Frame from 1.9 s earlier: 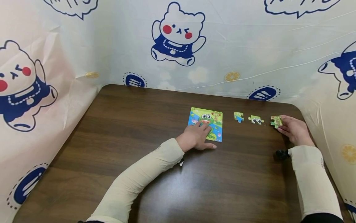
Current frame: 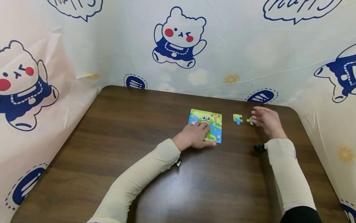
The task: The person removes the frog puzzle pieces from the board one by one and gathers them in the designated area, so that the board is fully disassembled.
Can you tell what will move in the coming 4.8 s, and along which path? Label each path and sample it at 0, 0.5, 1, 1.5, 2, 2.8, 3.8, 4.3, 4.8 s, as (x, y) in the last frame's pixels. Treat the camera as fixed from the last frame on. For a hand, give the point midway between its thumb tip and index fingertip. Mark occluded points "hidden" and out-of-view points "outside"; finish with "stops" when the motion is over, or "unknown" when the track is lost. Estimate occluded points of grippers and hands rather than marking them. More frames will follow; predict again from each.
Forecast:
blue puzzle piece with pink lotus: (193, 122) (193, 122) (193, 122) (193, 122) (193, 122) (195, 121) (197, 120) (203, 107) (208, 100)
left hand: (208, 135) (205, 135) (190, 122) stops
right hand: (251, 107) (221, 98) (204, 99) (196, 112) (194, 114) (193, 115) (195, 116) (200, 102) (206, 94)

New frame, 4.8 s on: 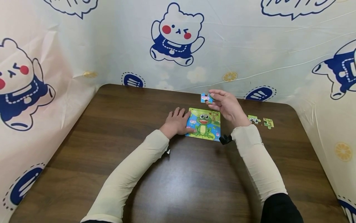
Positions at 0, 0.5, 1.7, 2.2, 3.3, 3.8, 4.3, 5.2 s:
blue puzzle piece with pink lotus: (206, 98) (217, 100) (246, 103) (245, 105) (239, 127) stops
right hand: (205, 92) (216, 93) (247, 97) (246, 100) (238, 121) (240, 123) (242, 123) (255, 106)

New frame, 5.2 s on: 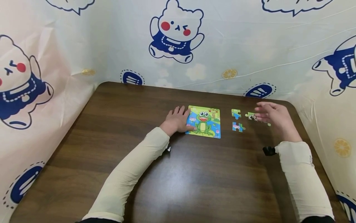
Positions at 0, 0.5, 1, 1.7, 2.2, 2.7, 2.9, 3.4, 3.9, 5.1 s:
right hand: (255, 103) (254, 94) (244, 93) (217, 91) (215, 91) (211, 94) (207, 101) (201, 113) stops

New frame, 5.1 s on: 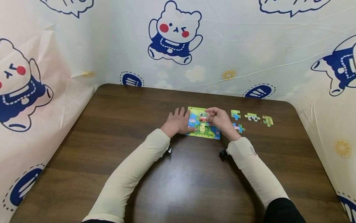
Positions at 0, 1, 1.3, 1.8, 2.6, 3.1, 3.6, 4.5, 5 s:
puzzle piece with frog's red mouth: (204, 119) (211, 102) (220, 99) (237, 100) (259, 101) (276, 103) (278, 104) (260, 121) (257, 127)
right hand: (201, 114) (209, 95) (218, 92) (235, 93) (259, 94) (275, 95) (278, 96) (259, 114) (255, 119)

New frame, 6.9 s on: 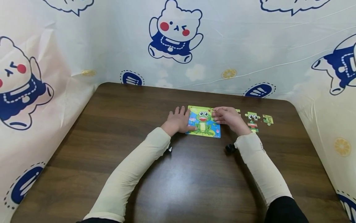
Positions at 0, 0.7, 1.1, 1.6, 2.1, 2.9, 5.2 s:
blue and green puzzle side piece: (214, 123) (214, 123) (215, 122) (213, 122) (212, 120) (211, 108) hidden
right hand: (210, 110) (210, 112) (209, 113) (209, 115) (209, 115) (209, 102) unknown

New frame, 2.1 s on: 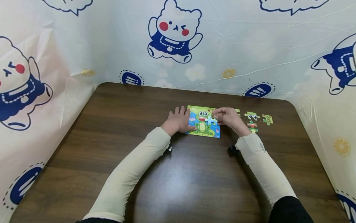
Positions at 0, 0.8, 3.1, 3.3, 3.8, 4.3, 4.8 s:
blue and green puzzle side piece: (212, 120) (211, 108) hidden (277, 123) (269, 131) (269, 133) (268, 135)
right hand: (209, 115) (209, 102) unknown

